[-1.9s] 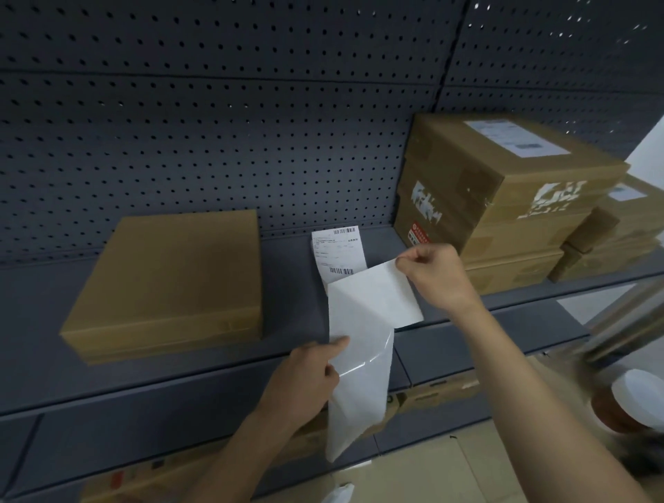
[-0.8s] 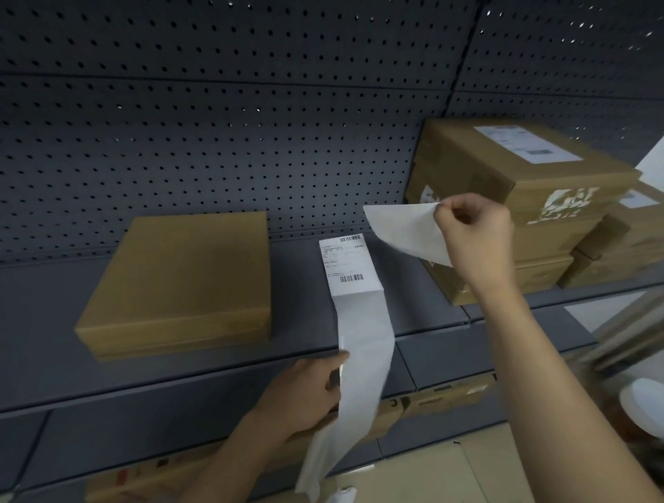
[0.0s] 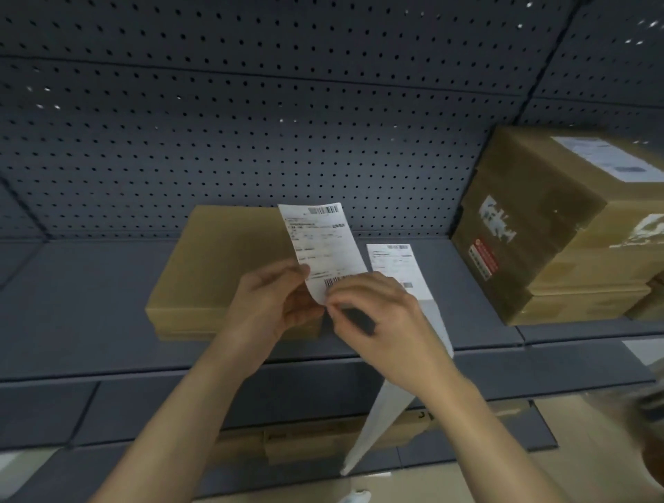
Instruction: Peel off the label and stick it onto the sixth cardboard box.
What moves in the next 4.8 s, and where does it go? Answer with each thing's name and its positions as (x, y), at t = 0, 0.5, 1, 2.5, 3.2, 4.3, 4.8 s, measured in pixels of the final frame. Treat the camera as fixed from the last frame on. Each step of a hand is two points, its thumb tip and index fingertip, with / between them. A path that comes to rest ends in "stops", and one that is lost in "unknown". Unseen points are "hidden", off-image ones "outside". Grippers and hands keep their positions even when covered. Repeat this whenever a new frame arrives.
white shipping label: (324, 249) (236, 246) (247, 225) (248, 239) (248, 238) (258, 258) (259, 258)
left hand: (306, 269)/(324, 265) (206, 252)/(225, 247) (214, 236)/(229, 231) (225, 268)/(229, 224) (226, 269)/(220, 209) (231, 230)/(218, 215) (226, 221)/(219, 210)
right hand: (334, 310)/(327, 305) (283, 250)/(275, 247) (278, 228)/(273, 233) (266, 266)/(268, 250) (264, 263)/(266, 239) (274, 227)/(291, 227) (281, 221)/(291, 223)

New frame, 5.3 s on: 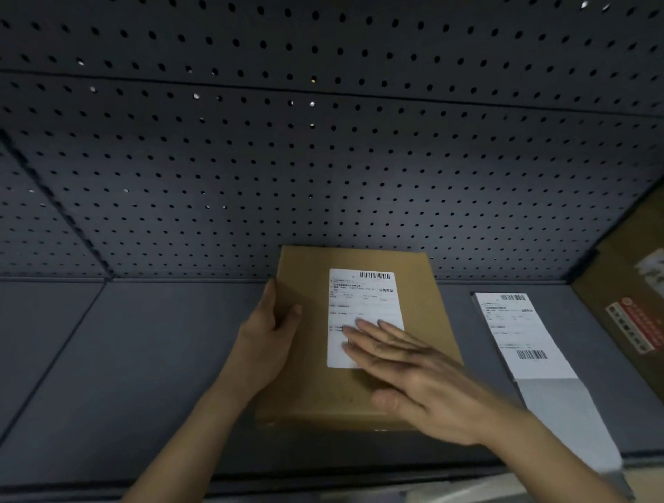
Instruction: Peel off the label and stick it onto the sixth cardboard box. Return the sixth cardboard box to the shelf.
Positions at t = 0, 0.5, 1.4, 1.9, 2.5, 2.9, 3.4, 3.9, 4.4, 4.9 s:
white shipping label: (364, 314) (364, 319) (363, 314) (364, 318) (364, 319) (365, 317) (364, 316) (367, 316) (373, 330) outside
flat brown cardboard box: (358, 334) (358, 334) (358, 334) (358, 334) (358, 334) (358, 334) (358, 334) (360, 335) (364, 343) (576, 489)
left hand: (297, 303)/(277, 273) (298, 303)/(285, 275) (293, 304)/(294, 282) (292, 305)/(295, 288) (292, 301)/(283, 276) (291, 301)/(279, 278) (292, 303)/(292, 280) (287, 319)/(294, 298) (290, 341)/(295, 301) (461, 492)/(456, 401)
right hand: (365, 390)/(345, 337) (342, 320)/(339, 272) (316, 376)/(325, 293) (308, 444)/(309, 339) (333, 285)/(342, 251) (318, 311)/(329, 269) (318, 311)/(343, 271) (403, 300)/(431, 275) (440, 359)/(436, 338) outside

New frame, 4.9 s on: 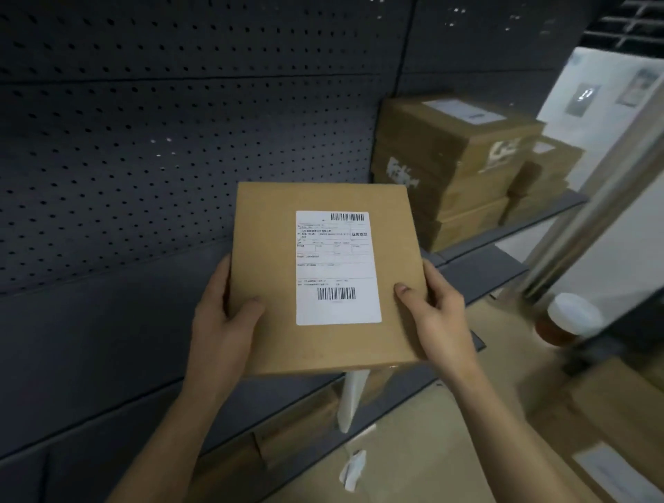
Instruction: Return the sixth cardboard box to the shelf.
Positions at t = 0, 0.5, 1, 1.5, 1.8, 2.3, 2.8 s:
white shipping label: (336, 267) (599, 302) outside outside outside (595, 97) (556, 101)
flat brown cardboard box: (328, 276) (603, 311) outside outside outside (612, 103) (573, 109)
left hand: (258, 296)/(240, 248) (513, 325)/(489, 259) (609, 227)/(582, 187) (633, 177)/(606, 146) (625, 146)/(626, 116) (570, 110)/(565, 96) (547, 105)/(526, 99)
right hand: (400, 285)/(397, 258) (663, 334)/outside outside outside outside (618, 100)/(609, 99) (575, 106)/(563, 110)

